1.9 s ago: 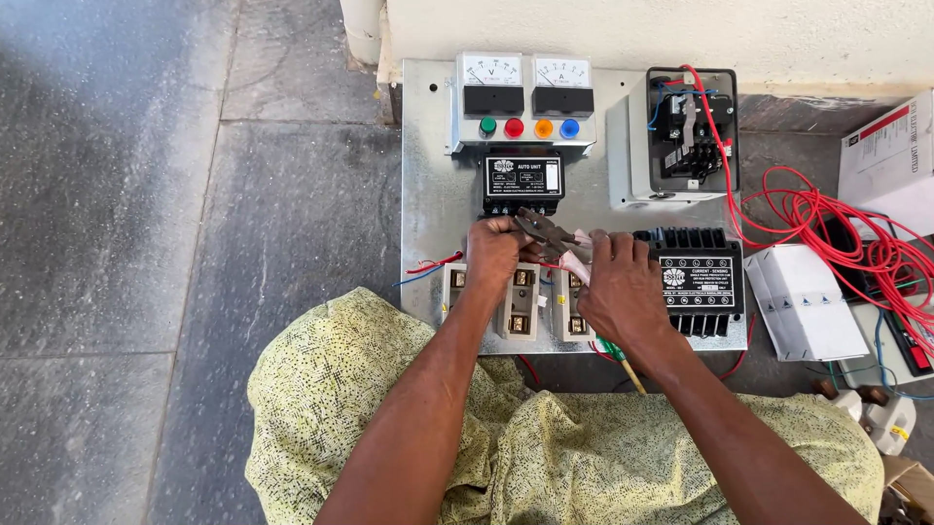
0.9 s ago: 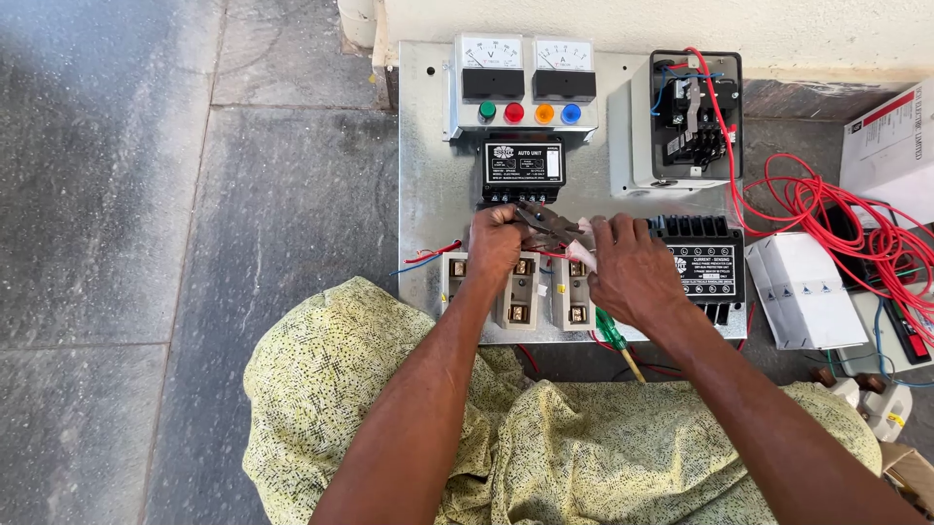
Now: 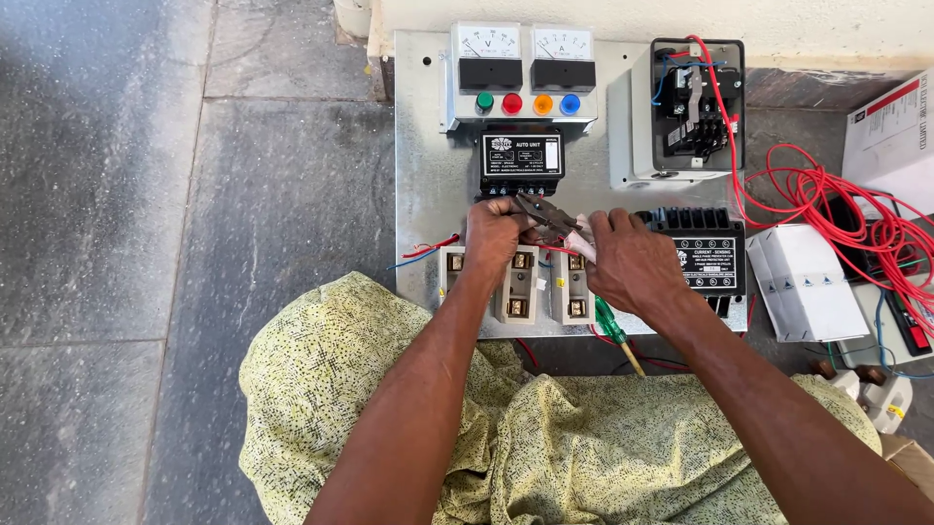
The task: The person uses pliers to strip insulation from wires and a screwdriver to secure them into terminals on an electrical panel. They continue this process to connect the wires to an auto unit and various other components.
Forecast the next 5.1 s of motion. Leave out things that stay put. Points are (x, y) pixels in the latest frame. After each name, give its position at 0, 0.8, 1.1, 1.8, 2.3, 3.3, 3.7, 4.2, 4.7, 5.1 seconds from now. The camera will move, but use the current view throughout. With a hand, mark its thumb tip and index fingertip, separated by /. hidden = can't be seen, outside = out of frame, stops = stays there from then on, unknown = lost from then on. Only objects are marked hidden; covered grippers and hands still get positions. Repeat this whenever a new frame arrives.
pliers with pink handles: (569, 232) (567, 242) (551, 237) (538, 238) (576, 251) (589, 208) (573, 179) stops
right hand: (599, 264)/(603, 228) (573, 275)/(582, 234) (536, 268)/(545, 261) (526, 262)/(539, 256) (551, 246)/(550, 246) (581, 225)/(601, 193) (547, 227)/(544, 210) (548, 221)/(555, 237) (551, 222)/(550, 208) (551, 227)/(555, 220)

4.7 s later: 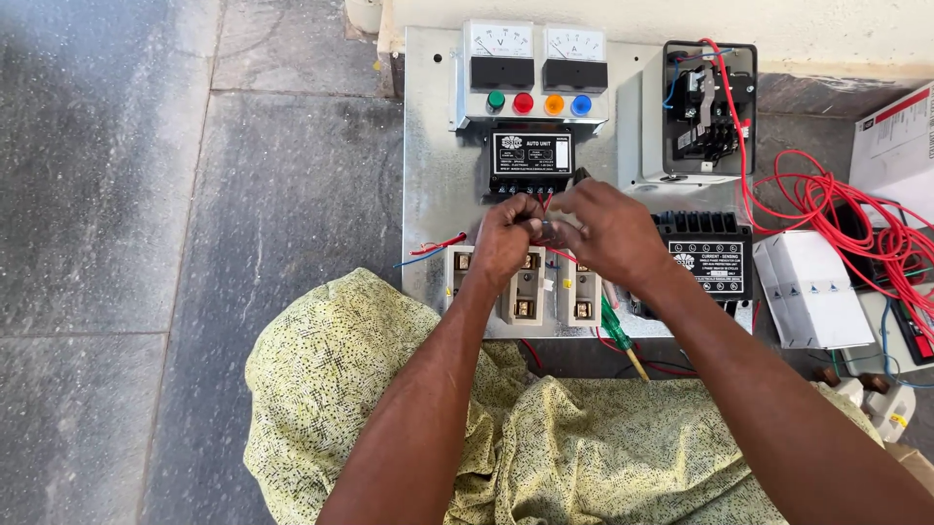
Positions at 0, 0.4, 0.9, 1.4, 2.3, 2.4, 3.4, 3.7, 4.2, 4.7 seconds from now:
pliers with pink handles: (582, 176) (582, 176) (582, 176) (582, 176) (582, 176) (582, 176) (635, 211) (628, 248) (614, 240) (608, 270)
right hand: (561, 226)/(561, 212) (561, 231)/(564, 224) (564, 214)/(557, 234) (552, 222)/(561, 232) (555, 214)/(558, 236) (562, 207)/(562, 227) (627, 177)/(620, 182) (616, 273)/(605, 258) (649, 259)/(648, 229) (608, 296)/(609, 305)

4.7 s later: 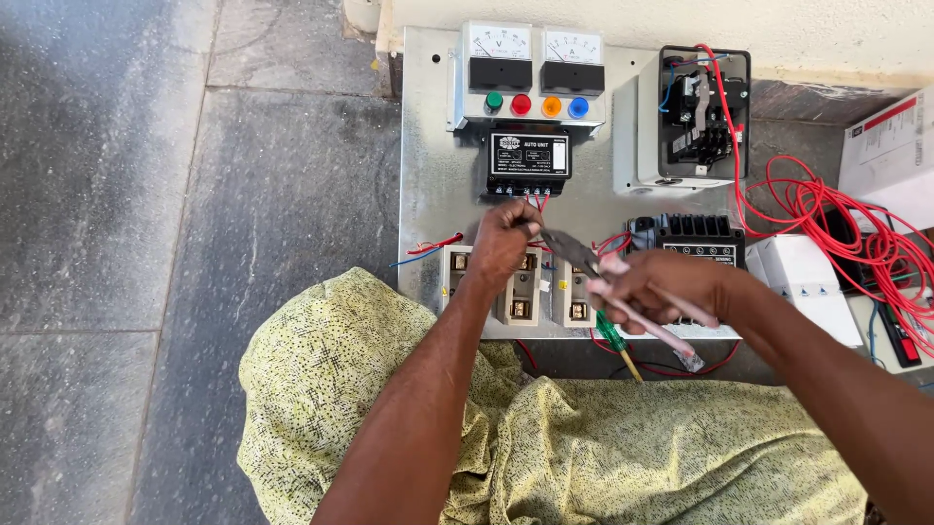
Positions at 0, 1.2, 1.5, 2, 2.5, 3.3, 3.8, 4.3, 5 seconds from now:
pliers with pink handles: (604, 271) (601, 248) (609, 266) (601, 246) (622, 270) (594, 201) (601, 229) stops
green-handled screwdriver: (614, 340) (614, 340) (614, 340) (614, 340) (614, 340) (614, 340) (614, 340) (614, 340) (602, 310)
thin blue wire: (533, 225) (534, 222) (538, 221) (534, 221) (541, 222) (537, 217) (538, 214) (527, 208) (512, 208)
left hand: (537, 229)/(542, 228) (537, 225)/(539, 226) (538, 226)/(542, 224) (535, 225)/(541, 225) (542, 228)/(546, 226) (535, 220)/(541, 219) (535, 216)/(540, 218) (521, 213)/(527, 205) (505, 214)/(500, 214)
right hand: (604, 297)/(604, 306) (627, 280)/(631, 261) (620, 297)/(606, 300) (634, 268)/(643, 242) (627, 281)/(601, 286) (578, 224)/(588, 197) (551, 213)/(557, 226) (617, 276)/(619, 275) (618, 317)/(616, 289)

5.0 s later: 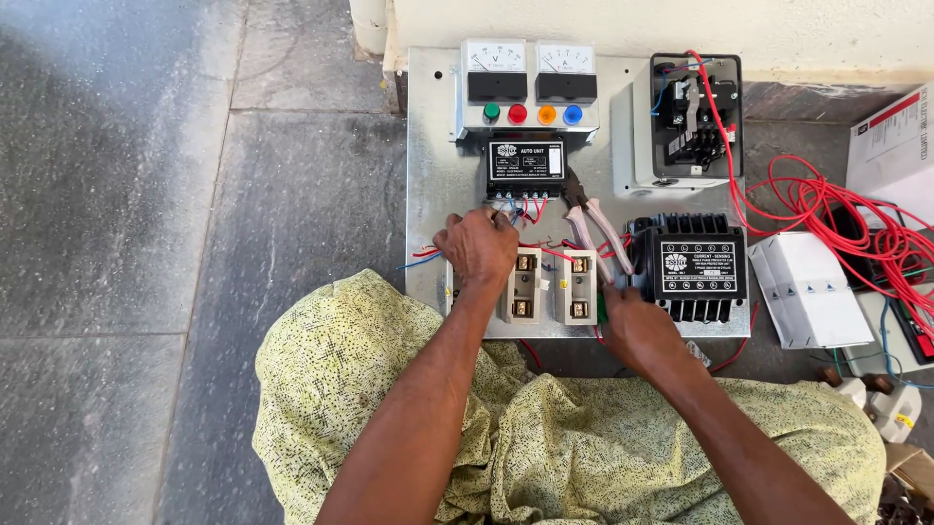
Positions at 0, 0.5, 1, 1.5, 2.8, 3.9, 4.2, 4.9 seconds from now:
green-handled screwdriver: (601, 309) (646, 238) (572, 150) (538, 160) (511, 137) (519, 165) stops
left hand: (502, 219)/(498, 219) (496, 219)/(494, 214) (508, 220)/(497, 214) (511, 218)/(497, 213) (502, 217)/(495, 208) (497, 217)/(497, 206) (493, 220)/(485, 204) (495, 214)/(483, 201)
right hand: (619, 316)/(617, 289) (644, 233)/(677, 178) (579, 142)/(628, 104) (537, 161)/(565, 125) (476, 120)/(508, 143) (527, 166)/(548, 138) (525, 170)/(537, 129) (527, 170)/(539, 132)

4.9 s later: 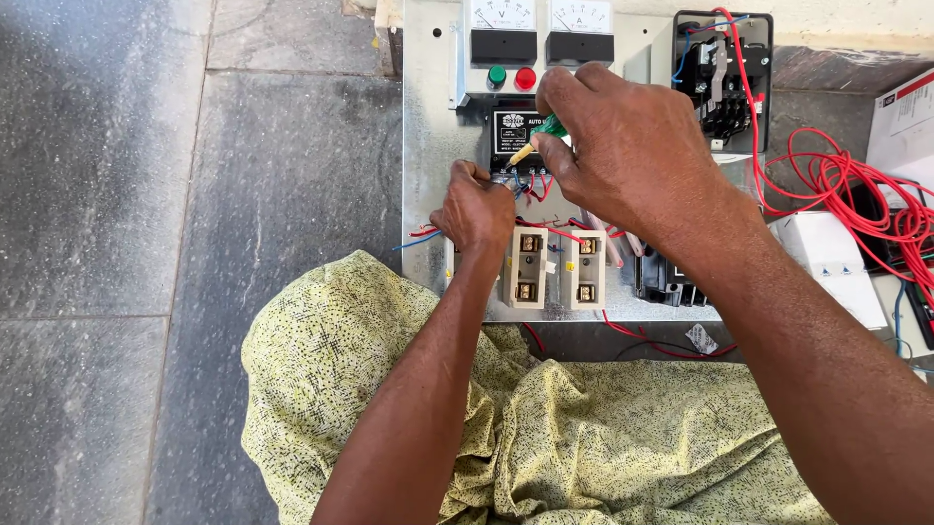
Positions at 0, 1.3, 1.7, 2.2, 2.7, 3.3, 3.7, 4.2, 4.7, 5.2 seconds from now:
green-handled screwdriver: (540, 136) (537, 144) (540, 141) (539, 141) (530, 134) (533, 129) (539, 126) (531, 131) (551, 109) (549, 73)
left hand: (499, 191)/(486, 177) (496, 192)/(487, 173) (498, 190)/(487, 172) (499, 189)/(476, 156) (497, 191)/(476, 156) (497, 188)/(477, 157) (494, 187)/(478, 158) (496, 185)/(480, 161) (576, 144)/(538, 93) (592, 96)/(583, 98)
right hand: (542, 145)/(558, 101) (534, 139)/(565, 105) (543, 139)/(562, 108) (546, 150)/(554, 102) (532, 141)/(537, 101) (521, 126)/(534, 72) (522, 116)/(542, 77) (532, 137)/(534, 84) (526, 115)/(529, 74) (542, 84)/(533, 59)

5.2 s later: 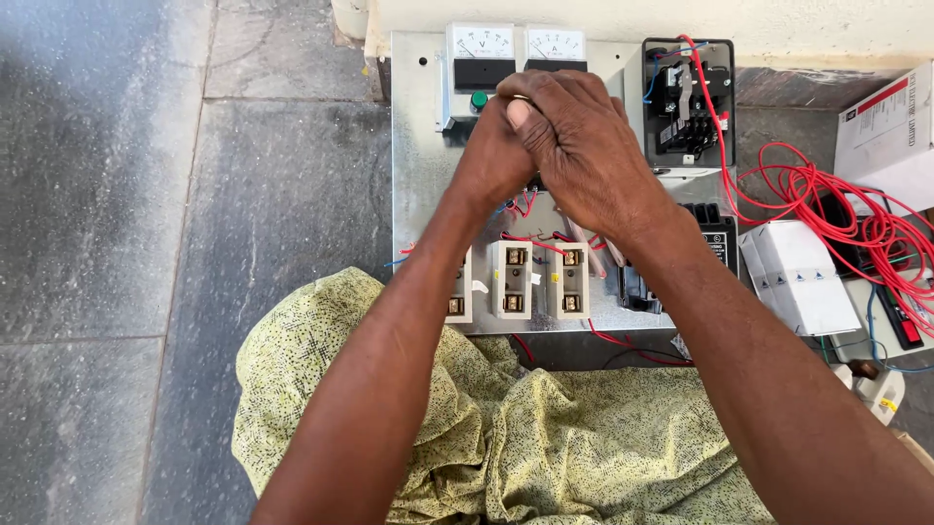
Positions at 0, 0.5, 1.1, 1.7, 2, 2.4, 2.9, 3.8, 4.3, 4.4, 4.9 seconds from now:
green-handled screwdriver: (520, 102) hidden hidden (594, 148) (669, 250) (605, 287) (597, 275) (596, 311) stops
left hand: (563, 122)/(557, 123) (559, 118)/(552, 129) (550, 119)/(544, 136) (488, 215)/(492, 144) (496, 212)/(499, 137) (496, 203)/(492, 128) (493, 204)/(500, 120) (501, 211)/(494, 118) stops
right hand: (512, 112)/(505, 90) (508, 118)/(504, 96) (504, 123)/(507, 99) (578, 147)/(612, 138) (669, 254)/(703, 250) (606, 321)/(617, 292) (604, 301)/(610, 280) (536, 222)/(537, 213) (514, 216)/(522, 218) (514, 213)/(521, 218) (523, 212)/(531, 214)

